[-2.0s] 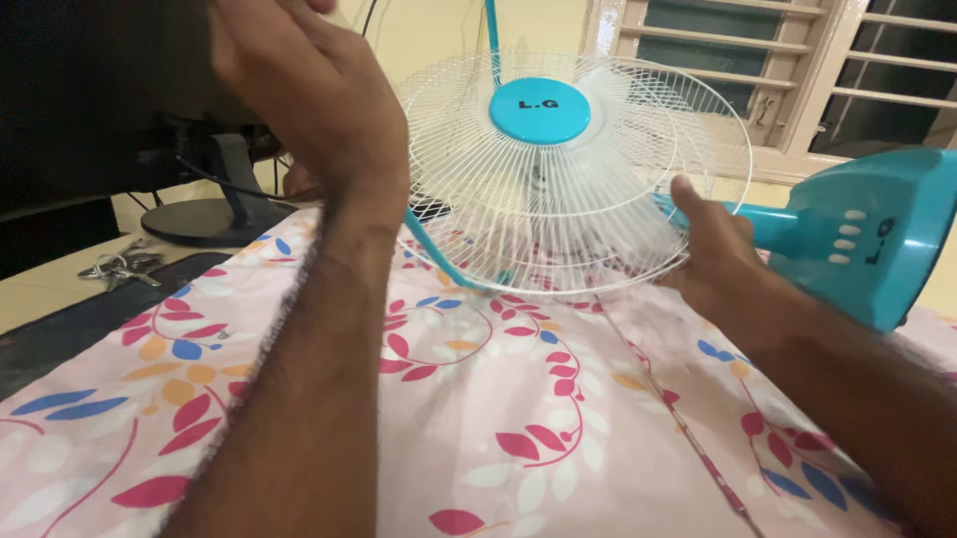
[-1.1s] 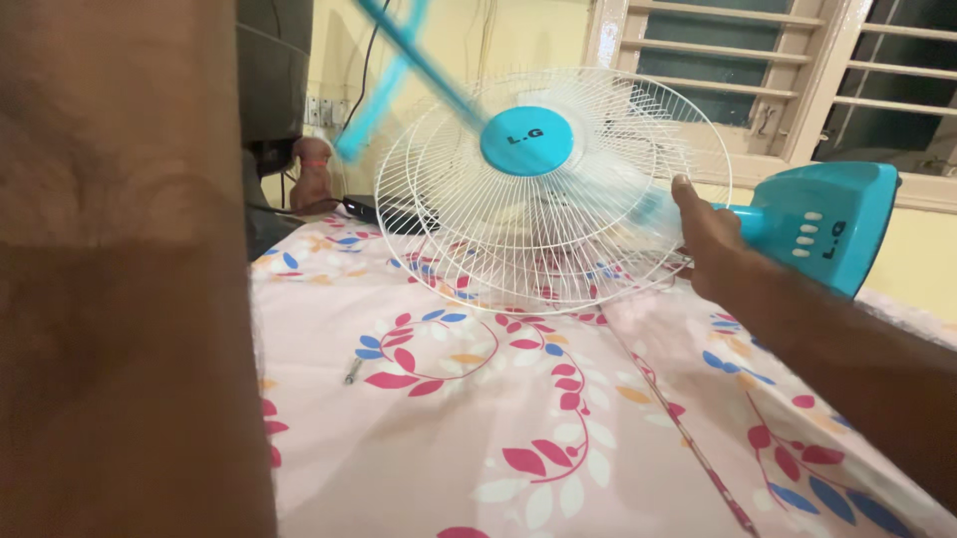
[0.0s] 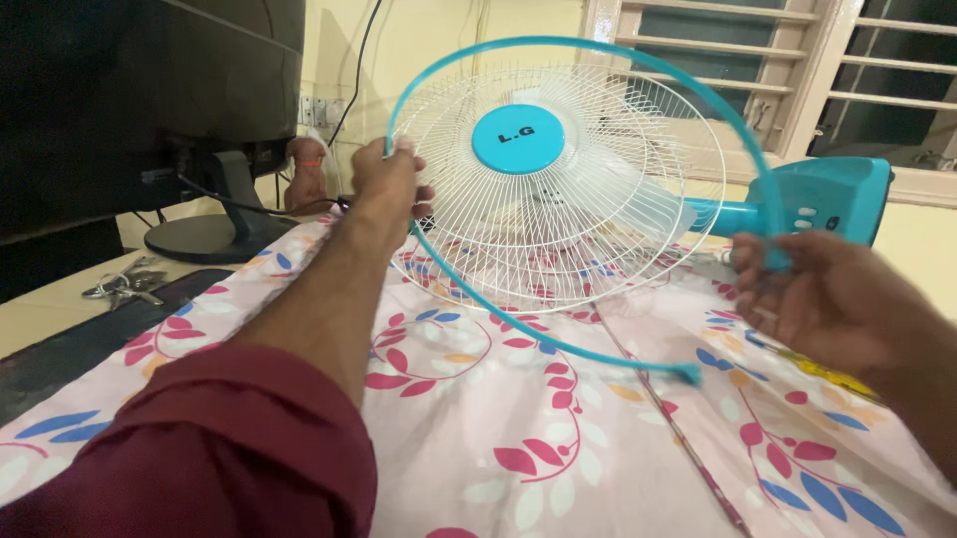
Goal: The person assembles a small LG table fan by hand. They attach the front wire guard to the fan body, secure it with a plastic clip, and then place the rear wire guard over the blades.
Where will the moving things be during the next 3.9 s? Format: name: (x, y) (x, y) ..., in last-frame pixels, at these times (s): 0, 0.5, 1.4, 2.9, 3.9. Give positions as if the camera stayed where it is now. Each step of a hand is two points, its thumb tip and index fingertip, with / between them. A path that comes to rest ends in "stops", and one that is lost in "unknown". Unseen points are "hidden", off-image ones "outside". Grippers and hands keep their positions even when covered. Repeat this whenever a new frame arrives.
teal plastic rim band: (426, 72) (460, 58) (500, 45) (412, 107) (419, 114)
left hand: (406, 139)/(404, 140) (466, 126)/(422, 97) (548, 276)/(579, 245) (533, 287)/(526, 280) (485, 293)/(473, 288)
right hand: (775, 239)/(740, 246) (650, 336)/(633, 356) (607, 249)/(586, 265) (635, 273)/(633, 283) (621, 143)/(614, 120)

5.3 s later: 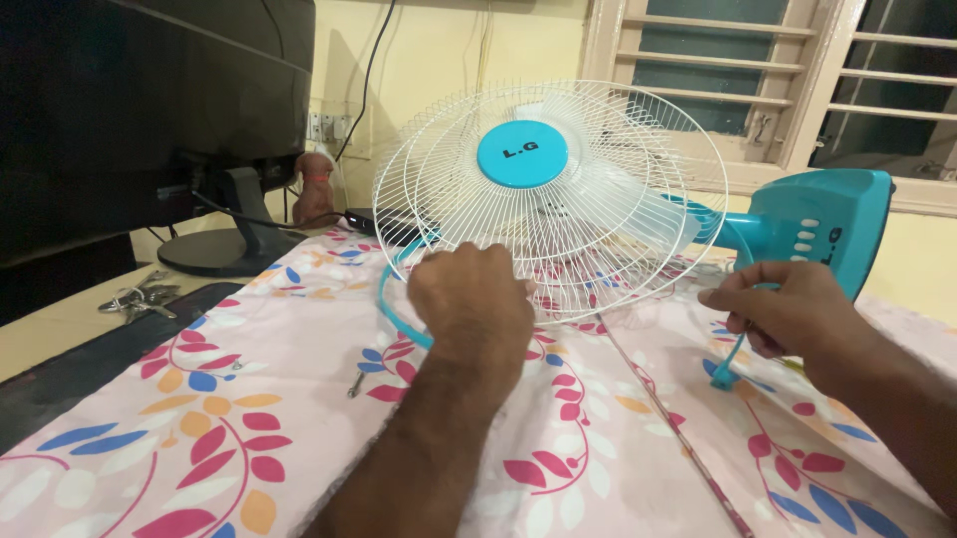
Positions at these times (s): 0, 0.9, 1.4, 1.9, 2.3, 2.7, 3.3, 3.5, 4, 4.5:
small metal screw: (356, 386) (508, 296) (592, 247) (578, 258) (587, 265) (588, 275) (583, 283) (586, 284) (577, 292) (579, 289)
left hand: (522, 289)/(496, 287) (380, 350)/(356, 328) (580, 231)/(585, 230) (572, 249)/(575, 236) (574, 264)/(580, 258) (581, 271)/(571, 277) (583, 276)/(574, 279) (581, 283)/(575, 289) stops
right hand: (714, 296)/(724, 302) (705, 290)/(724, 292) (622, 253)/(608, 251) (603, 270)/(580, 284) (613, 267)/(595, 280) (610, 274)/(594, 269) (601, 280)/(590, 283) (603, 280)/(591, 281) (601, 293)/(583, 296) (603, 289)/(588, 292)

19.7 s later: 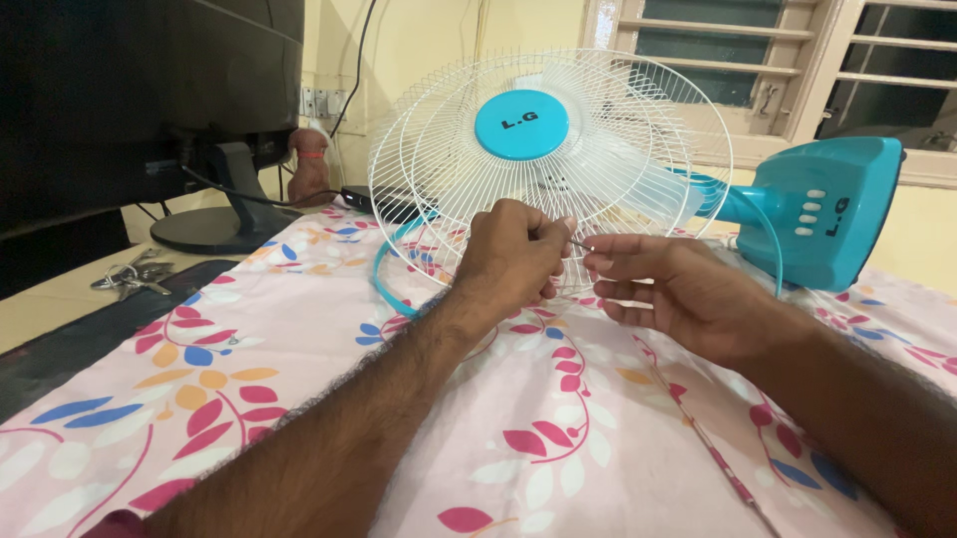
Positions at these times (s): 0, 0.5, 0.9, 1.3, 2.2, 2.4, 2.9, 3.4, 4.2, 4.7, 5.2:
small metal screw: (579, 244) (580, 244) (578, 246) (578, 245) (577, 244) (577, 246) (565, 246) (525, 231) (535, 262) (539, 257) (578, 264)
left hand: (575, 221)/(563, 258) (573, 222)/(563, 259) (572, 223)/(562, 258) (574, 221)/(563, 258) (574, 222)/(562, 258) (574, 223)/(562, 257) (548, 223)/(540, 260) (504, 209)/(509, 243) (516, 250)/(506, 261) (520, 248)/(512, 263) (576, 247)/(571, 262)
right hand: (610, 263)/(591, 248) (608, 259)/(593, 243) (610, 257)/(586, 250) (611, 259)/(587, 246) (609, 256)/(588, 249) (610, 258)/(592, 249) (604, 276)/(588, 267) (576, 316)/(563, 292) (548, 322)/(539, 300) (559, 322)/(552, 320) (603, 257)/(594, 265)

